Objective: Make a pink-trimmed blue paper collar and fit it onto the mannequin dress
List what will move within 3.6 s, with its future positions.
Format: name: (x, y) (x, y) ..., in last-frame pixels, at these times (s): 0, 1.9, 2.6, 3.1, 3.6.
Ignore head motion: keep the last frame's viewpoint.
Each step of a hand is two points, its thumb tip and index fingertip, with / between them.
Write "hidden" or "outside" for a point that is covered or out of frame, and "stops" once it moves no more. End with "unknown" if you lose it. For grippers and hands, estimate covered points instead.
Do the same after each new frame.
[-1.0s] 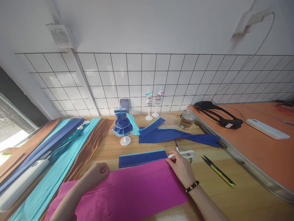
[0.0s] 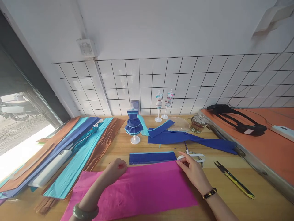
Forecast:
pink paper sheet: (136, 190) (126, 193) (123, 195) (121, 195) (121, 195)
black and yellow thread snips: (234, 180) (235, 179) (180, 202) outside outside
right hand: (179, 161)/(177, 153) (247, 192)/(237, 189) unknown

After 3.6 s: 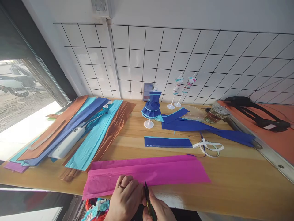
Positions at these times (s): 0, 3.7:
left hand: (141, 187)/(144, 187) (140, 187)/(142, 193)

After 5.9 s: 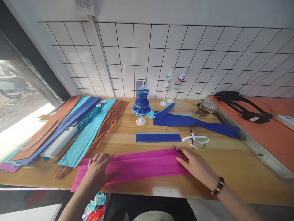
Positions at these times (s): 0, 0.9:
pink paper sheet: (136, 167) (135, 157)
black and yellow thread snips: (182, 154) (163, 161)
left hand: (116, 167)/(115, 155) (103, 128)/(110, 123)
right hand: (178, 157)/(175, 150) (160, 167)/(157, 166)

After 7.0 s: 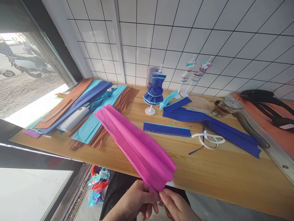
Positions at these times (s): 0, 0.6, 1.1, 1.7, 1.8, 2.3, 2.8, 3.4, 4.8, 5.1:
black and yellow thread snips: (158, 195) (158, 193) (157, 192) (157, 192) (156, 191) (157, 191) (153, 191) (152, 191) (148, 186) (147, 186)
left hand: (160, 198)/(160, 206) (154, 188)/(156, 197) (154, 188)/(157, 198) (153, 188)/(156, 197) (152, 185)/(154, 194) (153, 185)/(151, 198) (150, 186)/(150, 195) (151, 185)/(150, 194) (146, 184)/(149, 194) (144, 179)/(144, 190)
right hand: (160, 192)/(159, 207) (159, 188)/(158, 206) (160, 188)/(160, 205) (160, 190)/(159, 205) (160, 190)/(159, 205) (161, 189)/(158, 206) (155, 186)/(159, 208) (154, 187)/(160, 204) (150, 183)/(155, 202) (149, 183)/(154, 200)

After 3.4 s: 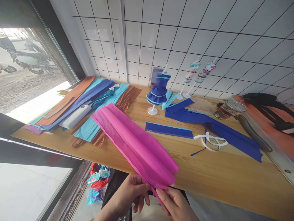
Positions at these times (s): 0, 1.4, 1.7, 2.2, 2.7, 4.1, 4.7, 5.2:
black and yellow thread snips: (155, 190) (150, 186) (150, 185) (147, 183) (146, 183) (145, 179) (144, 178) (143, 175)
left hand: (153, 185)/(153, 193) (149, 184)/(151, 193) (146, 179)/(146, 189) (145, 181)/(145, 191) (145, 181)/(146, 192) (143, 176)/(144, 188) (139, 170)/(138, 179) (139, 171)/(138, 182)
right hand: (156, 187)/(162, 204) (152, 183)/(157, 202) (151, 182)/(156, 200) (149, 181)/(153, 199) (148, 180)/(152, 197) (146, 177)/(147, 192) (147, 177)/(148, 193) (146, 176)/(143, 183)

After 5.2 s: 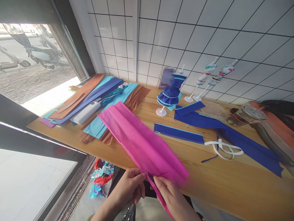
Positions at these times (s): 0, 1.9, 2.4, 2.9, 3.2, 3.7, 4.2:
black and yellow thread snips: (152, 178) (152, 179) (168, 179) (155, 180) (151, 177) (147, 174) (146, 174)
left hand: (148, 173)/(147, 185) (145, 166)/(142, 174) (143, 168)/(141, 175) (144, 169)/(141, 176) (144, 169)/(143, 178) stops
right hand: (156, 179)/(152, 186) (157, 188)/(151, 185) (171, 189)/(165, 173) (164, 189)/(156, 178) (164, 186)/(153, 173) (161, 185)/(150, 172) (160, 185)/(150, 172)

